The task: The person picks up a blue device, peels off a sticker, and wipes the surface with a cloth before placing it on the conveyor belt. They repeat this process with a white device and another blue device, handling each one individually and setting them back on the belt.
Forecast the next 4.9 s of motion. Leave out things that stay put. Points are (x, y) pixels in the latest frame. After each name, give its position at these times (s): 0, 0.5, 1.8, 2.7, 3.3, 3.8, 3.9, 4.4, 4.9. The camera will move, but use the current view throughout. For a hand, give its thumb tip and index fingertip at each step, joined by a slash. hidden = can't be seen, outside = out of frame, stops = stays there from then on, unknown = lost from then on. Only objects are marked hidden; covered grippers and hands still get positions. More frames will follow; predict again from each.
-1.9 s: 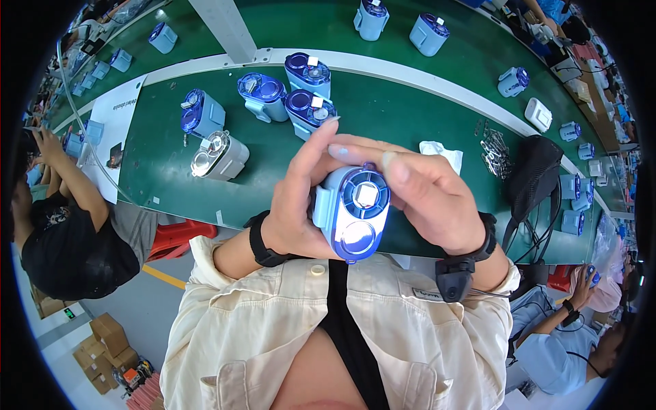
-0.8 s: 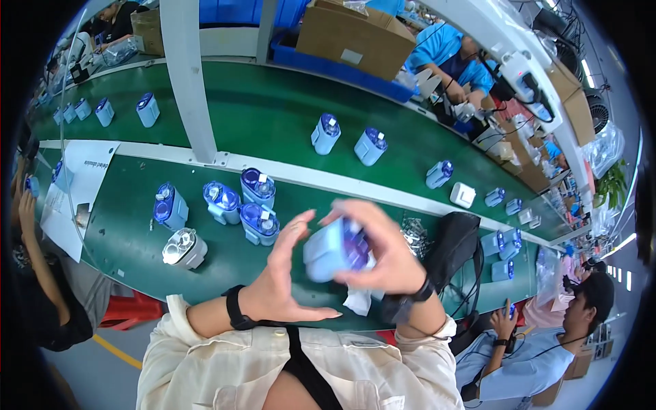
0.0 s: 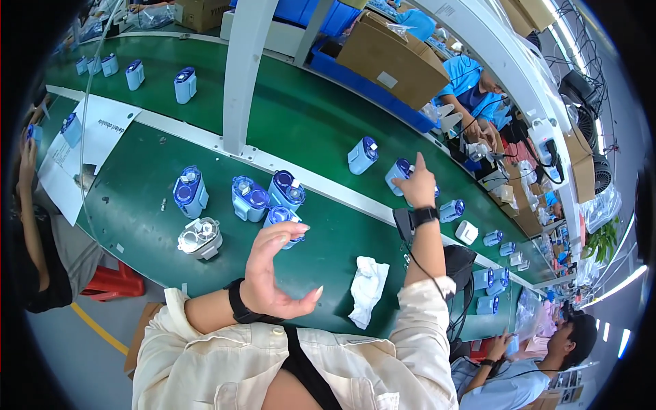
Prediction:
light blue device with purple-blue top: (435, 204) (458, 230) stops
light blue device with purple-blue top: (399, 176) (305, 294) (303, 292) (307, 297) (306, 283) (305, 280) (305, 279) (304, 277) (300, 279)
left hand: (317, 291)/(286, 232) (308, 335)/(324, 253) (313, 297)/(307, 238) (316, 305)/(307, 234) (315, 289)/(297, 222) (310, 280)/(289, 224) (309, 278)/(288, 225) (309, 278)/(290, 221) (312, 293)/(289, 216)
right hand: (393, 184)/(415, 157) (348, 307)/(343, 266) (328, 300)/(300, 235) (331, 291)/(301, 263) (336, 279)/(326, 253) (336, 282)/(339, 265) (337, 281)/(339, 264) (335, 278)/(334, 262) (345, 263)/(336, 229)

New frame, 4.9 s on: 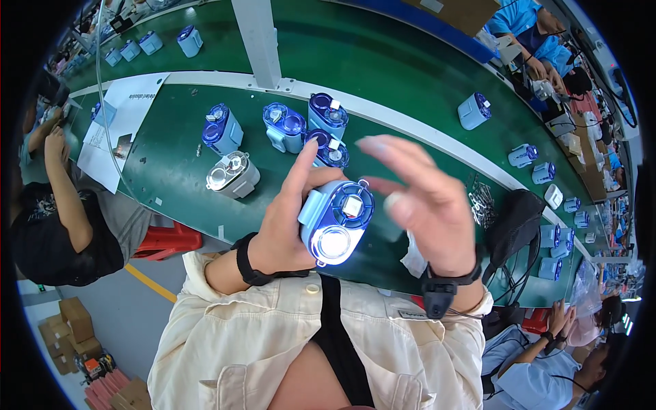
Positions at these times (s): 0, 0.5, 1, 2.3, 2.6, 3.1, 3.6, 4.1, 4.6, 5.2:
light blue device with purple-blue top: (336, 220) (337, 227) (343, 224) (449, 108) stops
light blue device with purple-blue top: (474, 111) (474, 111) (474, 111) (455, 143) (368, 244) (354, 241) (347, 227) (346, 233) (351, 243) (349, 236)
left hand: (353, 238)/(312, 139) (354, 240)/(303, 143) (359, 240)/(311, 142) (350, 255)/(308, 150) (364, 290)/(370, 177) (359, 268)/(357, 177) (355, 230)/(328, 164) (365, 244)/(334, 163) (361, 240)/(350, 173) (360, 242)/(341, 169)
right hand: (385, 197)/(373, 152) (354, 213)/(326, 170) (363, 212)/(332, 170) (459, 152)/(475, 109) (391, 276)/(377, 186) (386, 235)/(383, 225) (375, 227)/(384, 205) (380, 232)/(382, 186) (365, 237)/(348, 195) (363, 237)/(349, 192)

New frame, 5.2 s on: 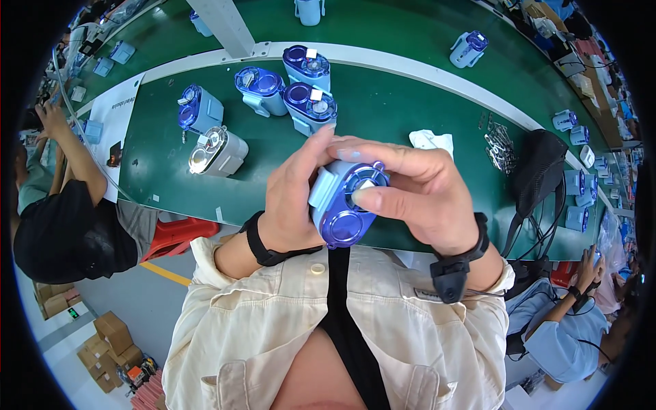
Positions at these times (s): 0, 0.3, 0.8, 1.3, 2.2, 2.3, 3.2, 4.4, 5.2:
light blue device with purple-blue top: (346, 202) (344, 204) (345, 203) (341, 188) (443, 20) stops
light blue device with purple-blue top: (306, 66) (306, 66) (306, 66) (306, 66) (306, 66) (306, 66) (343, 107) (322, 194) (325, 186)
left hand: (366, 205)/(327, 124) (367, 206)/(330, 125) (365, 219)/(326, 121) (381, 212)/(313, 108) (305, 188)/(182, 161) (299, 193)/(178, 176) (315, 218)/(208, 124) (365, 203)/(279, 110) (367, 200)/(275, 101)
right hand: (364, 201)/(340, 149) (364, 209)/(333, 161) (358, 191)/(333, 145) (338, 269)/(352, 120) (394, 4)/outside (362, 2)/outside (386, 134)/(313, 49) (364, 171)/(365, 159) (380, 161)/(371, 125)

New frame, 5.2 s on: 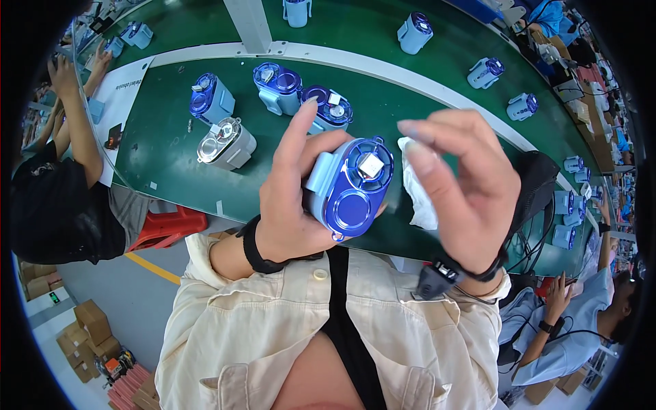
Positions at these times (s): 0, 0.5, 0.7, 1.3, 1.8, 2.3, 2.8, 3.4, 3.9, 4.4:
light blue device with purple-blue top: (351, 187) (364, 212) (362, 210) (363, 196) (361, 196) (352, 184) (330, 177) (346, 183) (359, 181) (424, 44)
left hand: (379, 206)/(311, 99) (371, 229)/(331, 113) (371, 233)/(330, 110) (372, 214)/(325, 100) (371, 216)/(320, 102) (371, 198)/(306, 101) (360, 184)/(285, 104) (370, 196)/(305, 107) (383, 202)/(321, 105) (339, 205)/(231, 121)
right hand: (402, 169)/(399, 135) (383, 195)/(334, 160) (387, 196)/(332, 161) (377, 172)/(328, 159) (373, 171)/(330, 149) (381, 163)/(366, 114) (366, 184)/(361, 151) (364, 165)/(334, 117) (376, 161)/(343, 127) (436, 26)/(431, 22)

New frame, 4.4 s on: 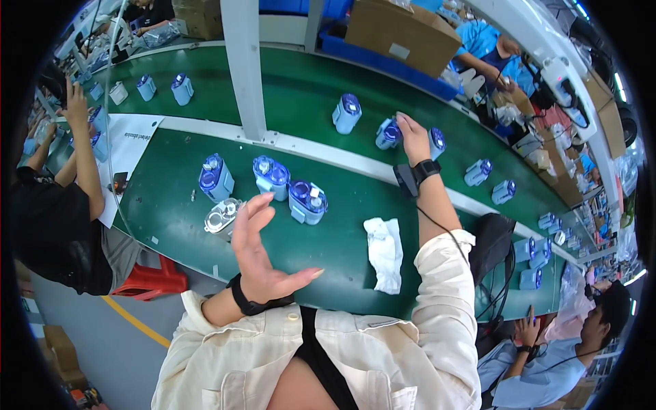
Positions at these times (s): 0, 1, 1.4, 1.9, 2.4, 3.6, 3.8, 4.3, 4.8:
light blue device with purple-blue top: (390, 133) (374, 146) stops
light blue device with purple-blue top: (308, 202) (312, 271) (312, 244) (314, 251) (308, 247) (311, 251) (312, 249) (311, 242) (313, 242)
left hand: (317, 273)/(242, 205) (320, 284)/(306, 204) (329, 259)/(298, 189) (336, 276)/(308, 193) (326, 267)/(301, 190) (326, 263)/(308, 194) (327, 261)/(308, 193) (326, 250)/(297, 189) (330, 256)/(301, 188)
right hand: (399, 116)/(396, 112) (340, 274)/(301, 224) (325, 253)/(329, 230) (332, 240)/(334, 227) (330, 256)/(323, 231) (337, 257)/(338, 239) (337, 256)/(338, 240) (334, 245)/(336, 229) (336, 243)/(338, 225)

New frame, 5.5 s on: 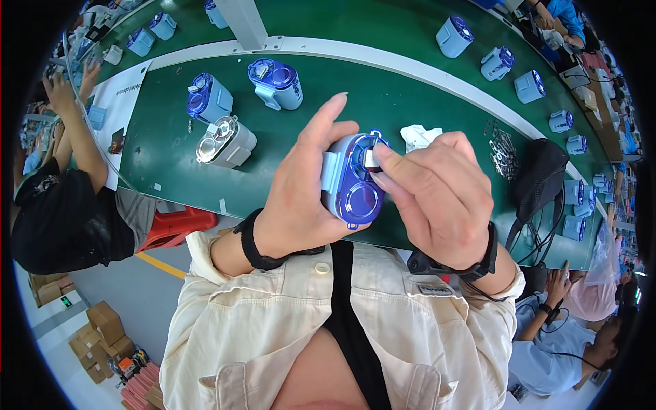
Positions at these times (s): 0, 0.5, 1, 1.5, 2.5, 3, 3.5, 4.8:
light blue device with purple-blue top: (354, 179) (343, 163) (367, 202) (346, 268) (343, 287) (338, 293) (354, 260) (337, 278)
right hand: (388, 179)/(384, 155) (377, 173)/(367, 139) (355, 245)/(353, 143) (354, 306)/(331, 212) (356, 299)/(326, 230) (356, 313)/(317, 267) (367, 285)/(338, 204) (370, 263)/(369, 221)

